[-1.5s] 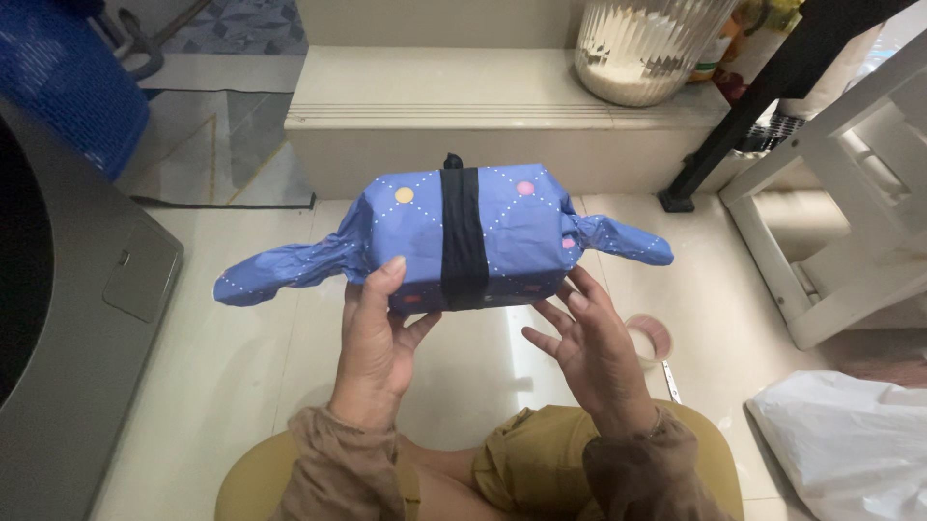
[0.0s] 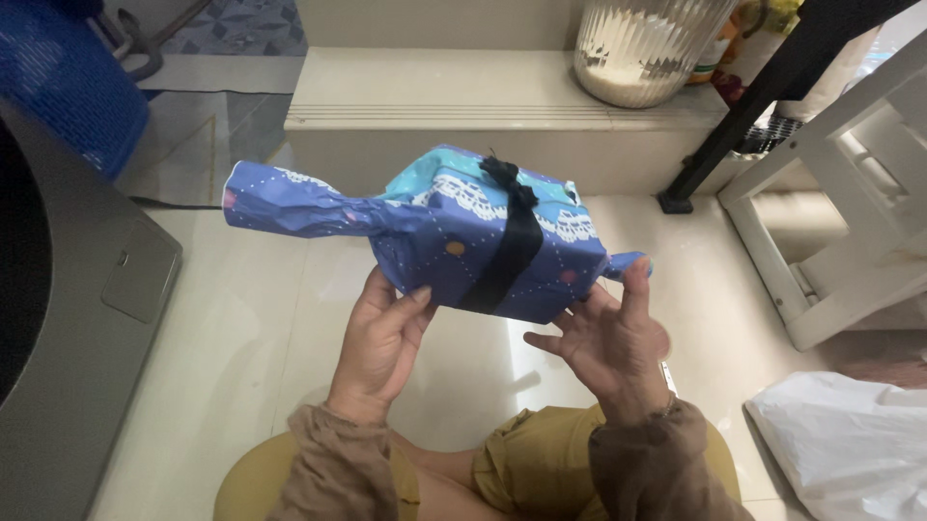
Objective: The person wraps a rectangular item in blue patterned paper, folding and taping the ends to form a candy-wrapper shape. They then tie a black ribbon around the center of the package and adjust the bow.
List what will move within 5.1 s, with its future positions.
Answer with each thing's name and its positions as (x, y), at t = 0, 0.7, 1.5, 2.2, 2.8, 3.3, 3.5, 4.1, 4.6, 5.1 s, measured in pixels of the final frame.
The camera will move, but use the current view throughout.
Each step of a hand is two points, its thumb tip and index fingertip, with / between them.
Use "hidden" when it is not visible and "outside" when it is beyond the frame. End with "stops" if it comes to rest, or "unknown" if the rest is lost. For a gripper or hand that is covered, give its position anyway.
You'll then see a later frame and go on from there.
left hand: (423, 291)/(419, 247) (409, 285)/(398, 243) (428, 287)/(407, 247) (423, 284)/(401, 250) (421, 289)/(403, 255) (421, 283)/(417, 263) (422, 284)/(420, 265) (423, 284)/(423, 270) stops
right hand: (650, 260)/(547, 267) (595, 281)/(563, 255) (589, 293)/(565, 250) (570, 289)/(554, 258) (563, 290)/(549, 263) (562, 285)/(548, 262) (561, 286)/(548, 264) (564, 286)/(552, 271) (567, 284)/(553, 270) (573, 280)/(551, 274)

